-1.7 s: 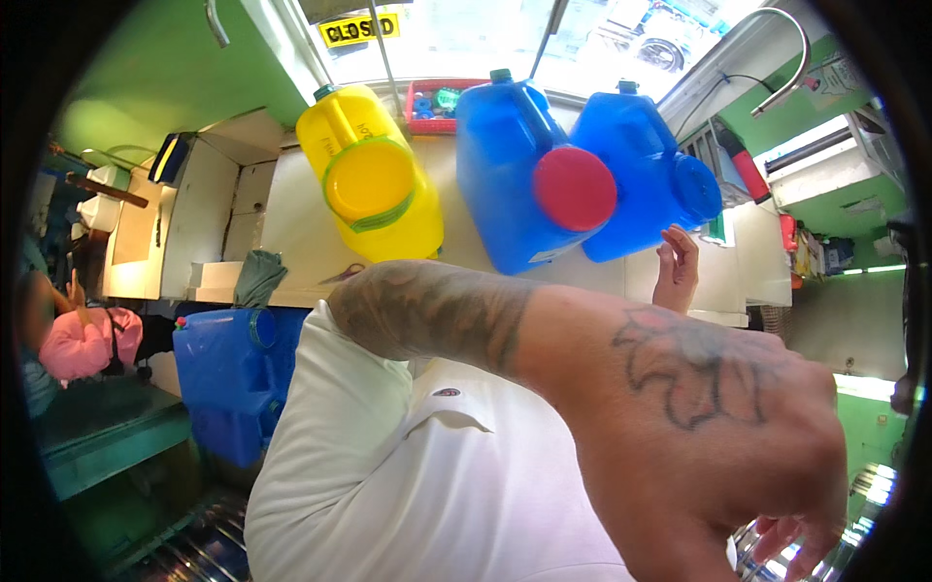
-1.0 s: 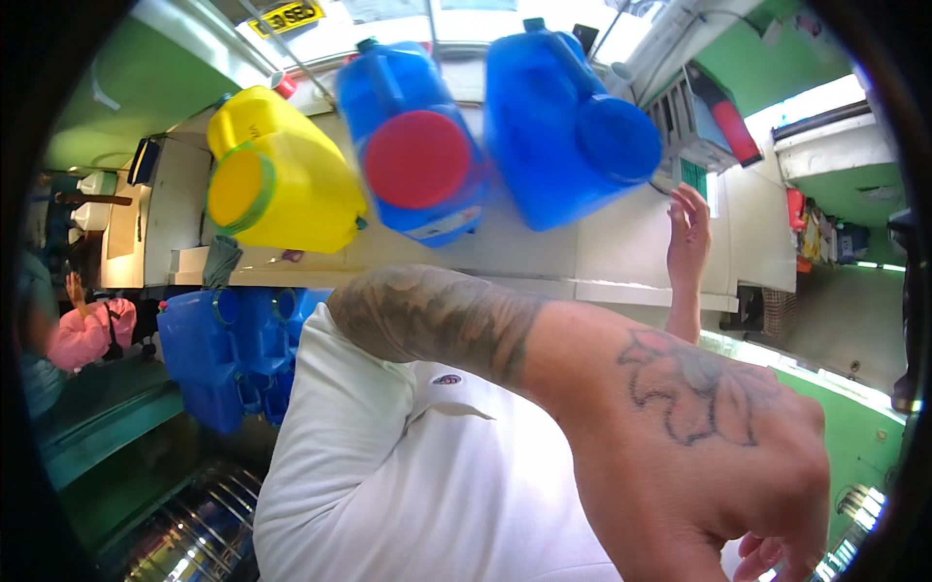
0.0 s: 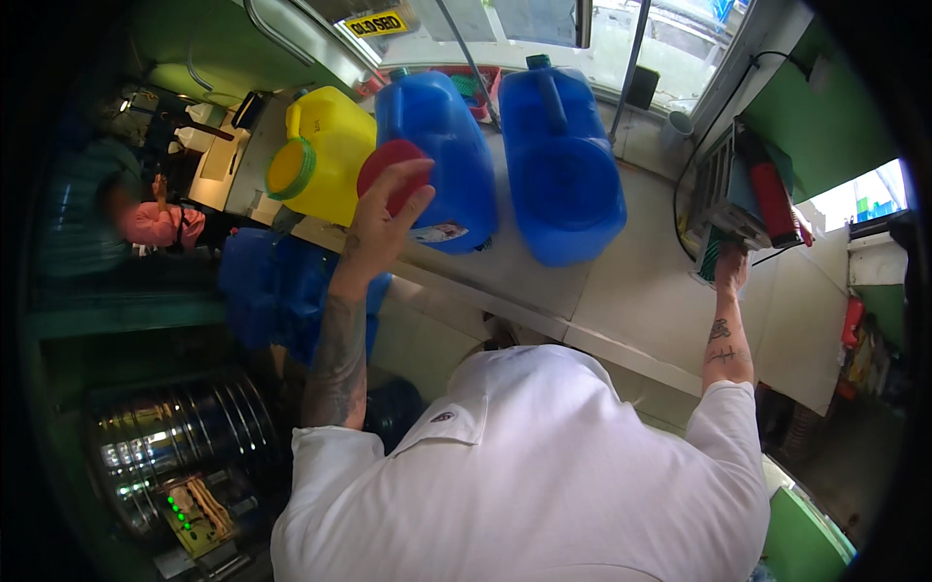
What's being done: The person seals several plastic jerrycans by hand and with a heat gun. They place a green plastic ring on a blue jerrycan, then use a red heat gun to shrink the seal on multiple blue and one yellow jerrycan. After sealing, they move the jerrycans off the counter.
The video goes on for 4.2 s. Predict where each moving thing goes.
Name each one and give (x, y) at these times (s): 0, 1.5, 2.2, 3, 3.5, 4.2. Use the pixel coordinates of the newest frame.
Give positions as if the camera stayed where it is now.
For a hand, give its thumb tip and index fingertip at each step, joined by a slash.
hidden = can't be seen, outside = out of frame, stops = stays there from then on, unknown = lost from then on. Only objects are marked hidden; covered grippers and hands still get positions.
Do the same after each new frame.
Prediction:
green plastic seal ring: hidden (287, 216) (353, 178) (402, 160) stops
left hand: (433, 196)/(430, 164) (330, 172)/(340, 134) (373, 164)/(374, 158) (478, 221)/(498, 155) (560, 179)/(555, 117) (572, 184)/(557, 135)
right hand: (721, 245)/(725, 240) (397, 166)/(393, 167) (448, 162)/(451, 158) (545, 289)/(552, 284) (706, 260)/(708, 256) (719, 242)/(723, 238)

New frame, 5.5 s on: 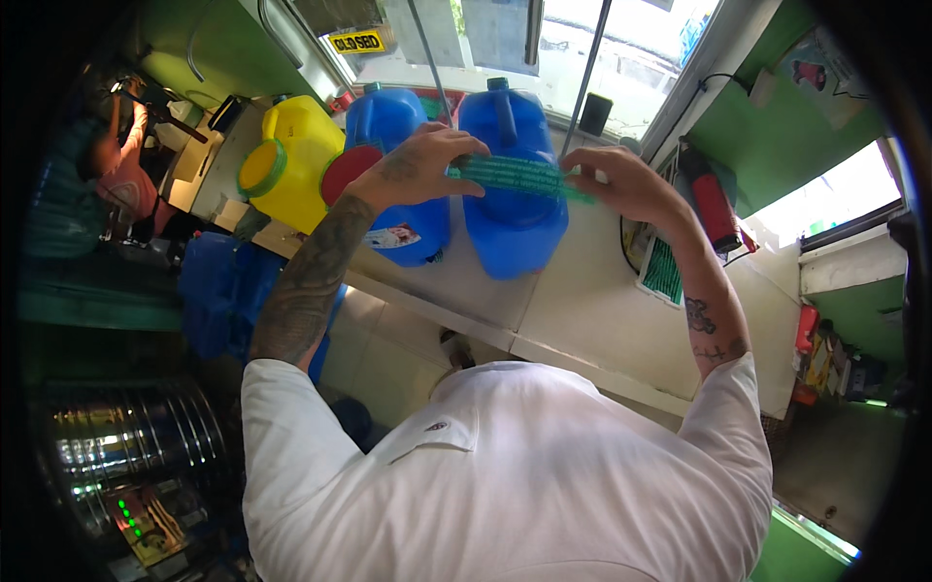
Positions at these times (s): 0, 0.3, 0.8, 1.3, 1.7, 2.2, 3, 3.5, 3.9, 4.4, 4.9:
red heat gun: (711, 204) (711, 204) (711, 204) (711, 204) (711, 204) (711, 204) (704, 198) (675, 263) (303, 182) (260, 186) (254, 196)
green plastic seal ring: (518, 178) (518, 158) (534, 125) (525, 177) (516, 204) (527, 213) stops
left hand: (477, 187)/(482, 155) (471, 158)/(471, 143) (512, 137)/(517, 112) (490, 175)/(506, 136) (484, 186)/(490, 173) (525, 195)/(535, 150) (319, 219)/(304, 197) (262, 165)/(243, 149) (273, 168)/(261, 146) (284, 190)/(266, 160) (283, 194)/(266, 163)
right hand: (571, 177)/(567, 168) (566, 164)/(567, 158) (538, 149)/(536, 135) (575, 174)/(573, 169) (563, 193)/(555, 185) (636, 296)/(637, 295) (728, 228)/(725, 202) (687, 308)/(688, 291) (396, 218)/(420, 200) (325, 200)/(350, 194) (335, 220)/(359, 211)

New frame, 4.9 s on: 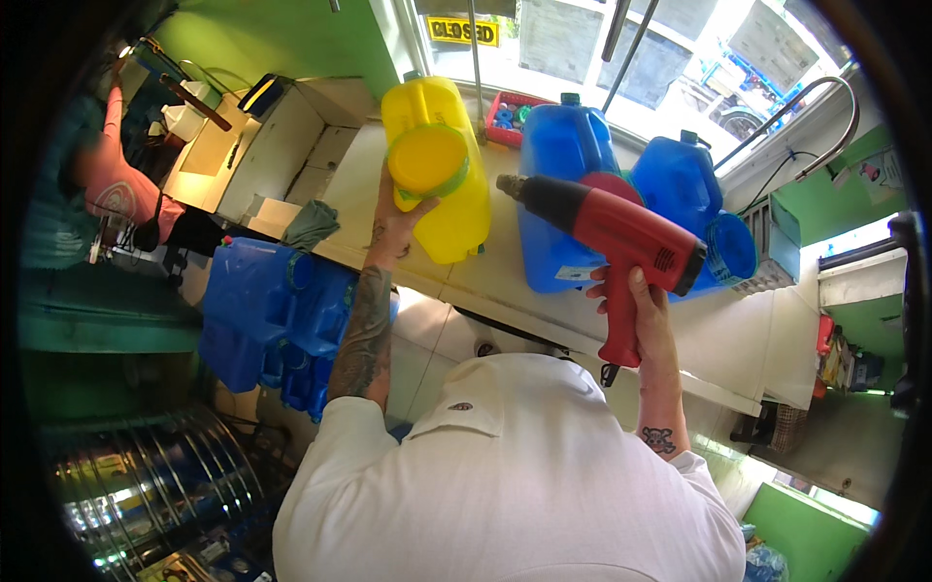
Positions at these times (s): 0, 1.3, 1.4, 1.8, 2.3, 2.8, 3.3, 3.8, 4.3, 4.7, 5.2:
red heat gun: (619, 230) (590, 255) (587, 257) (585, 263) (631, 266) (654, 255) (818, 299) (848, 355) (840, 372) (809, 314) (766, 269)
left hand: (439, 200)/(401, 154) (380, 151)/(380, 128) (386, 157)/(387, 133) (373, 152)/(378, 137) (386, 167)/(360, 128) (424, 134)/(386, 83) (337, 148)/(308, 118) (585, 256)/(533, 184) (574, 244)/(543, 188) (579, 246)/(551, 187) (549, 217)/(517, 178)

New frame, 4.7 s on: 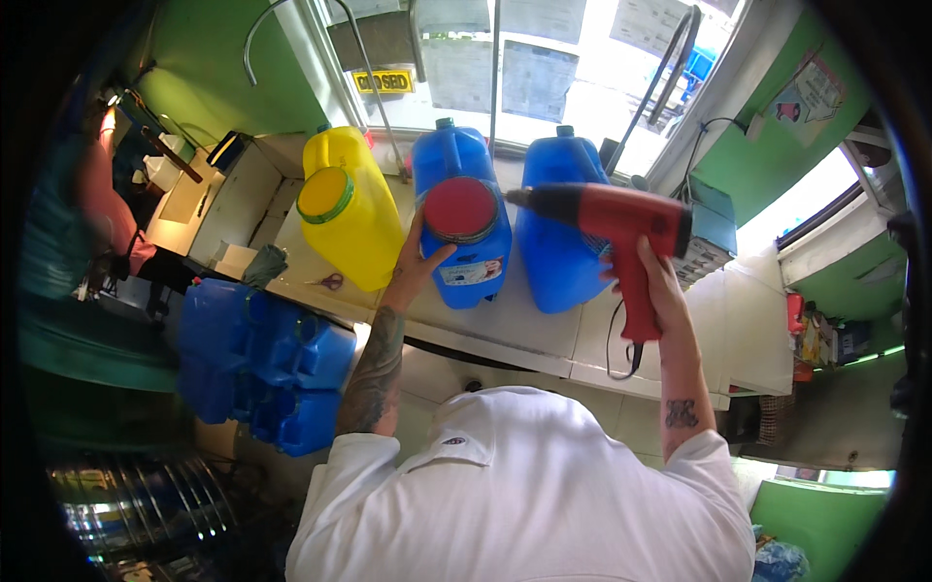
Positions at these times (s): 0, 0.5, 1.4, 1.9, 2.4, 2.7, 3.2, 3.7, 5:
red heat gun: (615, 215) (534, 172) (635, 321) (715, 292) (721, 287) (720, 293) (705, 201) (734, 285) (715, 240)
left hand: (456, 249)/(427, 202) (424, 227)/(402, 200) (409, 172)/(424, 175) (443, 213)/(421, 201) (609, 254)/(559, 206) (602, 254)/(558, 209) (591, 253)/(559, 208) (574, 214)/(545, 180) (650, 216)/(630, 165)
right hand: (642, 237)/(616, 239) (540, 204)/(541, 201) (655, 362)/(630, 336) (737, 338)/(706, 310) (744, 311)/(708, 306) (745, 316)/(709, 315) (724, 216)/(699, 222) (752, 318)/(729, 305) (729, 258)/(725, 232)

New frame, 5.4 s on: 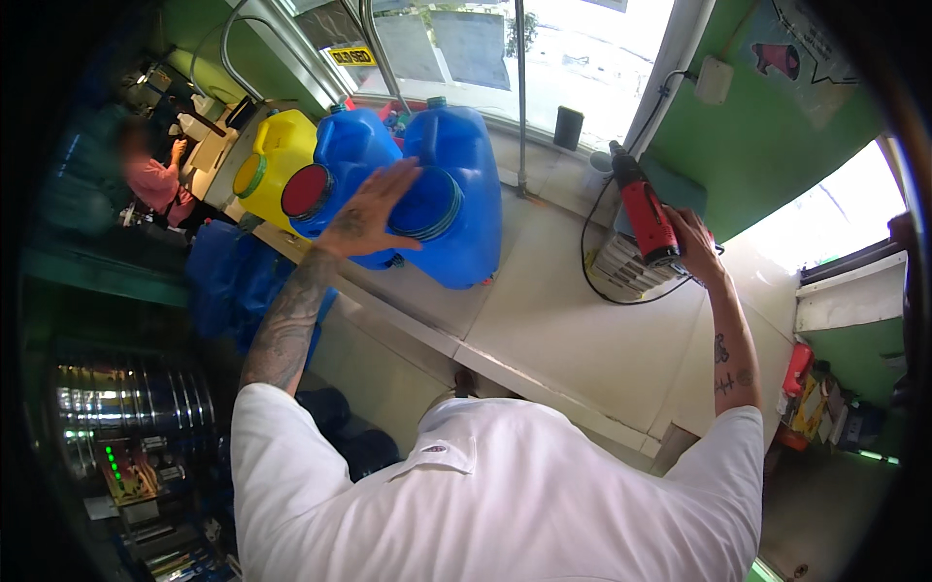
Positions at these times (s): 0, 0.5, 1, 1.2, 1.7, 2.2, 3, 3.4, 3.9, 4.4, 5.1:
red heat gun: (645, 212) (648, 212) (648, 212) (662, 224) (603, 266) (538, 331) (610, 304) (619, 293) (625, 282) (652, 235) (656, 211)
left hand: (412, 230)/(407, 166) (435, 255)/(401, 188) (420, 246)/(401, 189) (409, 202)/(414, 169) (364, 214)/(380, 195) (368, 232)/(373, 210) (397, 233)/(363, 198) (390, 225)/(351, 193) (378, 208)/(363, 185) (396, 189)/(391, 179) (466, 228)/(456, 171)
right hand: (674, 242)/(665, 204) (667, 232)/(668, 192) (613, 149)/(612, 133) (690, 230)/(690, 214) (617, 300)/(619, 274) (539, 381)/(540, 352) (622, 359)/(590, 333) (636, 346)/(601, 324) (643, 331)/(607, 309) (652, 276)/(654, 249) (686, 238)/(676, 207)

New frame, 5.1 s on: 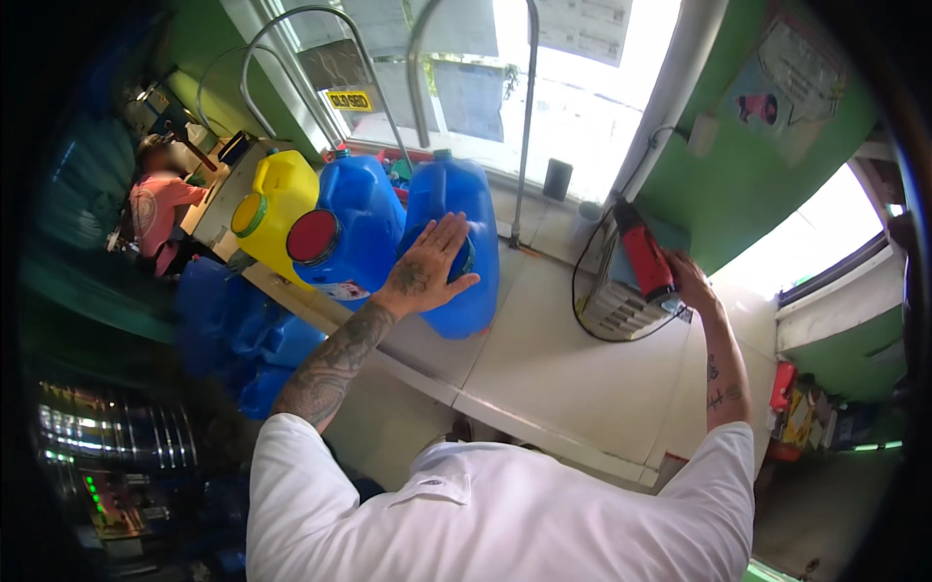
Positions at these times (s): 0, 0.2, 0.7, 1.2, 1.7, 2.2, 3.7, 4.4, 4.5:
blue jerrycan with blue cap: (454, 244) (454, 244) (454, 244) (454, 244) (454, 244) (453, 239) (458, 246) (567, 363) (600, 373)
left hand: (474, 279)/(464, 223) (439, 278)/(402, 223) (455, 307)/(415, 238) (460, 311)/(417, 243) (456, 307)/(458, 239) (464, 301)/(469, 240) (413, 262)/(426, 240) (504, 303)/(518, 290) (536, 338)/(553, 324)
right hand: (672, 278)/(662, 250) (666, 264)/(667, 235) (373, 223)/(389, 191) (483, 211)/(487, 204) (455, 225)/(468, 206) (452, 184)/(473, 181) (437, 222)/(460, 201) (587, 370)/(581, 342) (657, 367)/(656, 343)

